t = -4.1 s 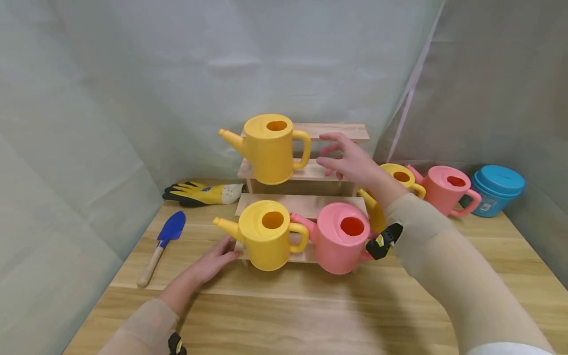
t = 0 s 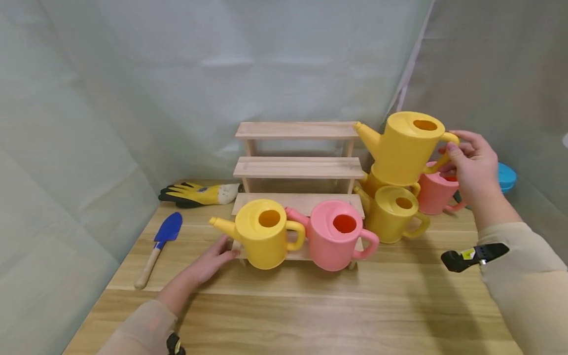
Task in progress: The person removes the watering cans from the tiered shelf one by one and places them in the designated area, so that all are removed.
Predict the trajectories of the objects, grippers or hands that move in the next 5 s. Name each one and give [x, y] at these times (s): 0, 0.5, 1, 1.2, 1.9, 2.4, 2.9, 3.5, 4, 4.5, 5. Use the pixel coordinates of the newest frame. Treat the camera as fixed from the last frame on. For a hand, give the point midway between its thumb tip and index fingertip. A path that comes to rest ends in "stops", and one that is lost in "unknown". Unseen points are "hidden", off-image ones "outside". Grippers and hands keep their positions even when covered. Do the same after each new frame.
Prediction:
yellow watering can: hidden [442, 163] [465, 182] [471, 188] [459, 211] [456, 217] [451, 219] [451, 219] [452, 219] [451, 218] [449, 214]

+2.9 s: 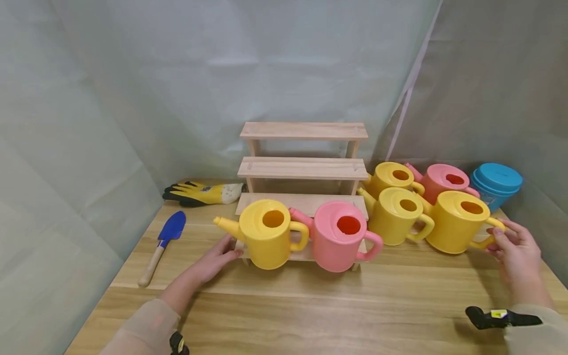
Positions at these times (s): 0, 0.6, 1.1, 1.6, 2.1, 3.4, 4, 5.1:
right hand: [490, 223] [490, 226] [490, 226] [489, 224] [501, 219] [430, 207] [380, 223] [362, 239]

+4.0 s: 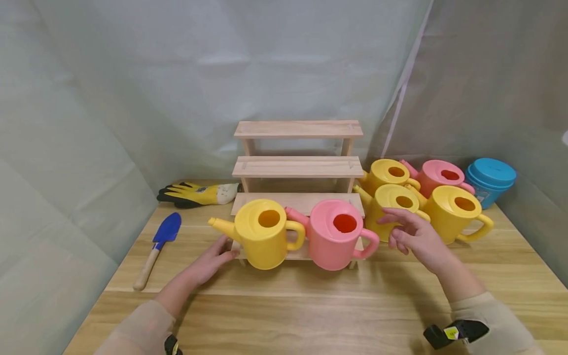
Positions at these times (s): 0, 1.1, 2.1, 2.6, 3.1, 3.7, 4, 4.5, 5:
pink watering can: [334, 236] [334, 236] [334, 235] [345, 233] [381, 237] [413, 247] [414, 249] [408, 253] [406, 251]
right hand: [377, 221] [358, 237] [356, 235] [369, 230] [408, 230] [442, 239] [441, 243] [434, 250] [431, 249]

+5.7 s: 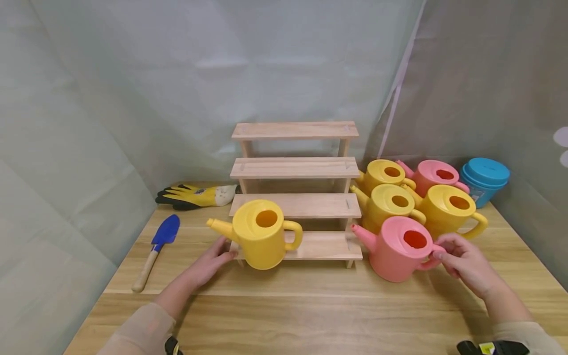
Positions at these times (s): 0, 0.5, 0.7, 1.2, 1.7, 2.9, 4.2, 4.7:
yellow watering can: [261, 235] [261, 235] [261, 235] [261, 235] [261, 235] [261, 235] [277, 234] [302, 234]
right hand: [426, 247] [430, 242] [430, 238] [401, 222] [355, 224] [278, 228] [296, 227] [326, 226]

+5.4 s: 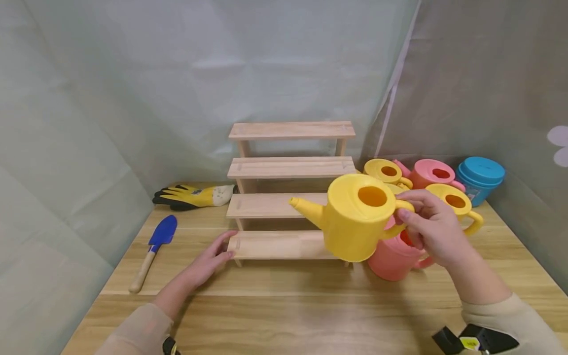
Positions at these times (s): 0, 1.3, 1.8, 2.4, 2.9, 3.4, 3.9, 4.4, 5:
yellow watering can: [357, 217] [454, 198] [475, 206] [483, 225] [484, 236] [475, 247] [470, 250] stops
right hand: [389, 207] [500, 199] [521, 211] [529, 232] [527, 244] [517, 255] [507, 256] stops

